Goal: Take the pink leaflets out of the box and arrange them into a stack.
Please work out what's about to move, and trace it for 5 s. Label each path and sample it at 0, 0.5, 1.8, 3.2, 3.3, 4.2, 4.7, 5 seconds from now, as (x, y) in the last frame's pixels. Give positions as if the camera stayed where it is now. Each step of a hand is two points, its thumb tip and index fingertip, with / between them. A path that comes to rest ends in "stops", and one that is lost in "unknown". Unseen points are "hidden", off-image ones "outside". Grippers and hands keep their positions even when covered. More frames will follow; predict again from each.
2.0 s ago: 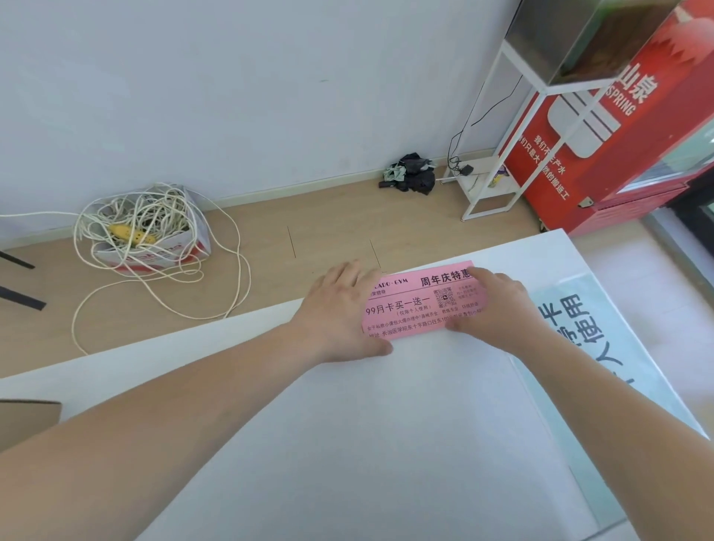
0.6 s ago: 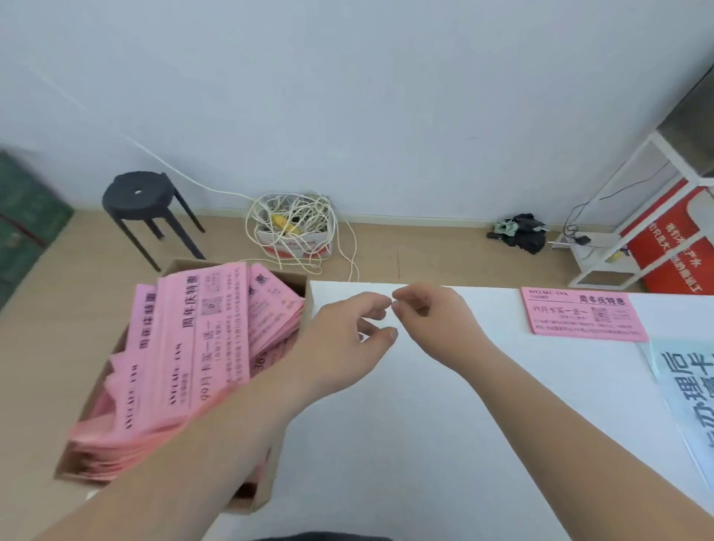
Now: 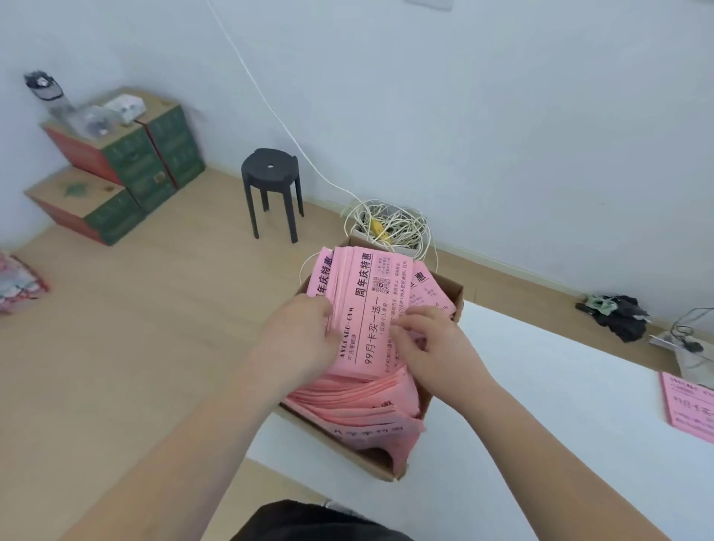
bundle of pink leaflets: (368, 312) (381, 305) (411, 289) (548, 475) (533, 470) (552, 471) (555, 467) (534, 478)
left hand: (335, 329)/(336, 320) (366, 330)/(365, 316) (425, 324)/(417, 297) (524, 468)/(565, 456) (520, 467)/(557, 442) (504, 463)/(511, 455) (507, 456)/(514, 454) (494, 454)/(499, 438)
right hand: (393, 331)/(389, 326) (406, 331)/(399, 330) (411, 313)/(411, 304) (617, 521)/(618, 452) (598, 516)/(588, 465) (647, 528)/(643, 490) (654, 530)/(640, 484) (598, 511)/(602, 466)

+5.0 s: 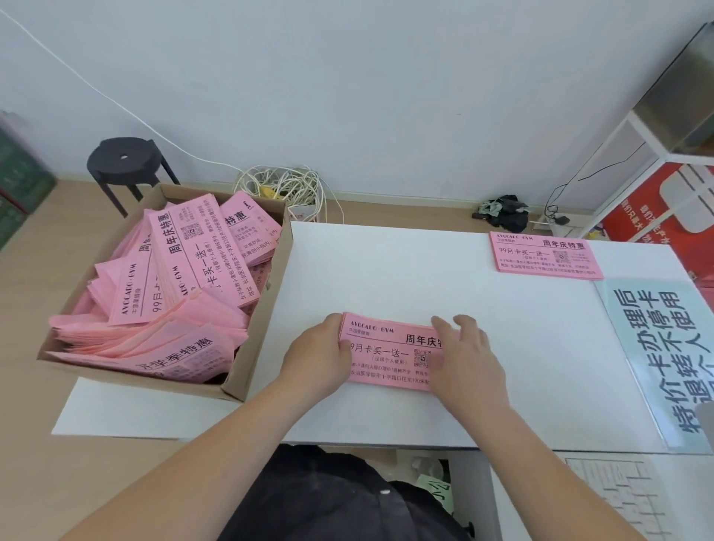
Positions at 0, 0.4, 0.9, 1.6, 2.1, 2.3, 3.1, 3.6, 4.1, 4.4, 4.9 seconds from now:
left hand: (343, 340)/(349, 327) (344, 374)/(349, 330) (369, 404)/(397, 368) (341, 372)/(351, 337) (333, 379)/(340, 341) (353, 374)/(360, 342) (364, 384)/(367, 339) (349, 346)/(341, 313) (342, 356)/(367, 313) (339, 357)/(361, 310) (346, 357)/(362, 323)
right hand: (433, 354)/(434, 318) (388, 342)/(391, 337) (388, 331)/(388, 372) (380, 328)/(389, 367) (386, 337)/(395, 373) (382, 334)/(389, 368) (383, 334)/(399, 373) (381, 338)/(379, 369) (444, 353)/(442, 314) (459, 363)/(439, 343) (456, 350)/(436, 320)

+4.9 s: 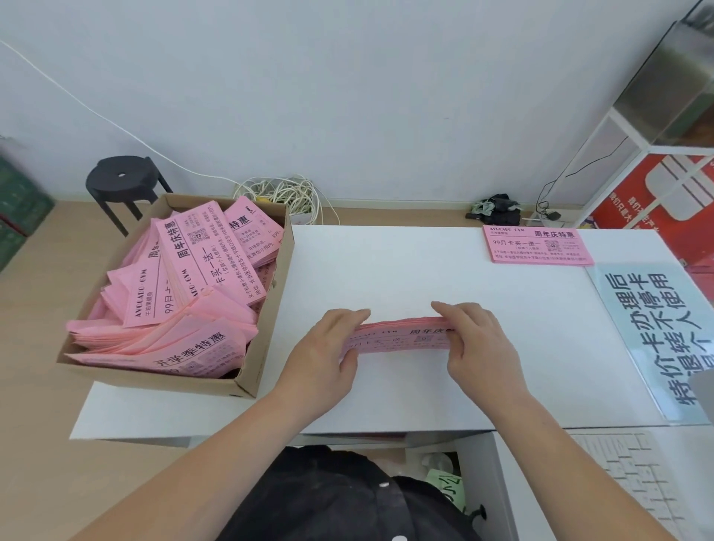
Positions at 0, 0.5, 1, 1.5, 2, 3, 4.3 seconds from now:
bundle of pink leaflets: (402, 335) (402, 336) (401, 330) (406, 316) (477, 259) (528, 249) (519, 256)
left hand: (352, 348)/(366, 314) (337, 345)/(349, 308) (336, 333)/(345, 319) (337, 307)/(347, 300) (428, 225)/(438, 214) (507, 246)/(494, 221) (509, 263)/(514, 217)
right hand: (457, 336)/(435, 308) (465, 338)/(453, 306) (465, 332)/(462, 296) (464, 322)/(462, 303) (544, 240)/(545, 232) (546, 255)/(567, 233) (534, 265)/(522, 212)

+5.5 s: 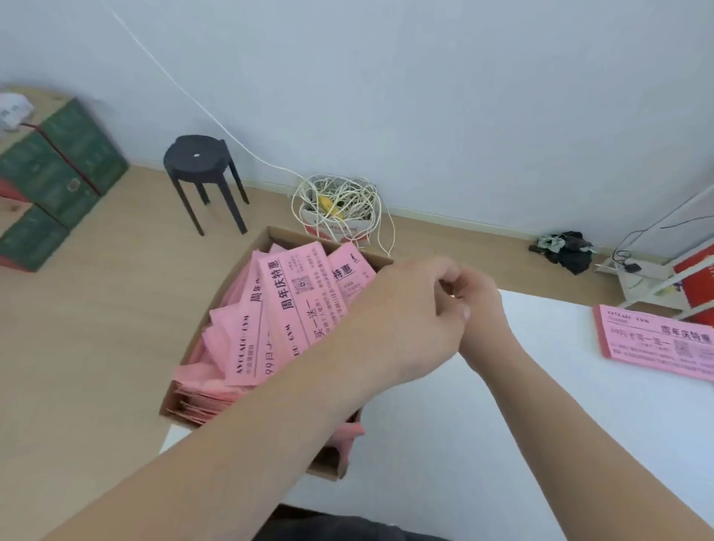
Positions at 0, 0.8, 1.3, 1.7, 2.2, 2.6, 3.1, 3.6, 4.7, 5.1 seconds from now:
bundle of pink leaflets: (305, 299) (310, 314) (339, 287) (360, 271) (483, 400) (463, 416) (473, 429) (466, 430) stops
left hand: (459, 303)/(463, 276) (259, 334)/(265, 306) (318, 301)/(320, 263) (325, 292)/(356, 232) (456, 401)/(479, 383) (440, 421)/(447, 397) (436, 419)/(443, 413) (401, 450)/(416, 420) (461, 512)/(479, 476) (418, 449)/(421, 441)
right hand: (430, 290)/(421, 303) (330, 320)/(341, 294) (331, 303)/(345, 298) (369, 292)/(409, 241) (516, 420)/(512, 414) (521, 439)/(509, 400) (523, 442)/(509, 402) (467, 450)/(469, 411) (462, 435)/(481, 471) (462, 437)/(472, 465)

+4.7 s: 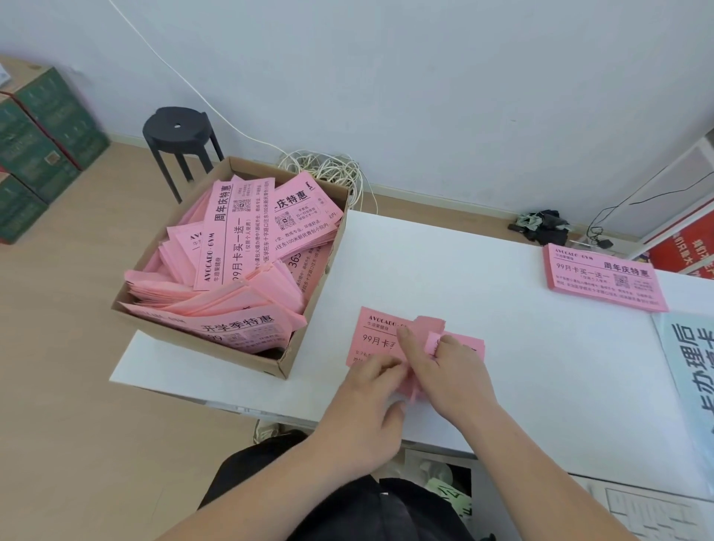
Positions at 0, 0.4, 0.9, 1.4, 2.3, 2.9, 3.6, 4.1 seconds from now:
bundle of pink leaflets: (415, 342) (413, 343) (413, 341) (414, 349) (445, 332) (479, 337) (482, 309) (554, 258)
left hand: (398, 400)/(417, 369) (363, 352)/(366, 344) (359, 355)/(373, 338) (378, 336)/(358, 322) (402, 335)/(419, 304) (412, 335)/(427, 317) (408, 313)/(442, 297) (480, 243)/(507, 237)
right hand: (403, 335)/(418, 366) (402, 337)/(415, 369) (395, 333)/(403, 373) (408, 360)/(412, 329) (477, 334)/(458, 325) (510, 350)/(499, 322) (522, 352)/(506, 316) (601, 279)/(580, 250)

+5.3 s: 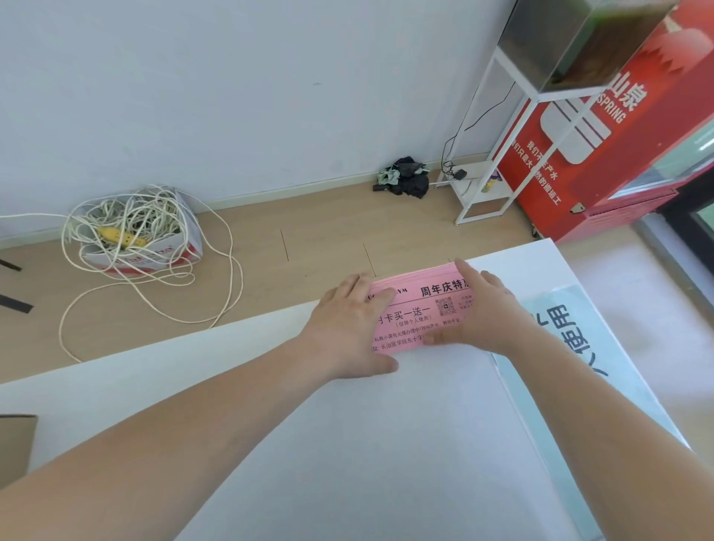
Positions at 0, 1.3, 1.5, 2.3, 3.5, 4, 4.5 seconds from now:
bundle of pink leaflets: (422, 308) (417, 310) (417, 309) (429, 278) stops
left hand: (398, 364)/(393, 287) (390, 342)/(394, 282) (394, 349)/(395, 279) outside outside outside outside
right hand: (423, 340)/(456, 259) (439, 338)/(413, 266) (445, 341)/(416, 260) outside/(8, 433) outside outside outside

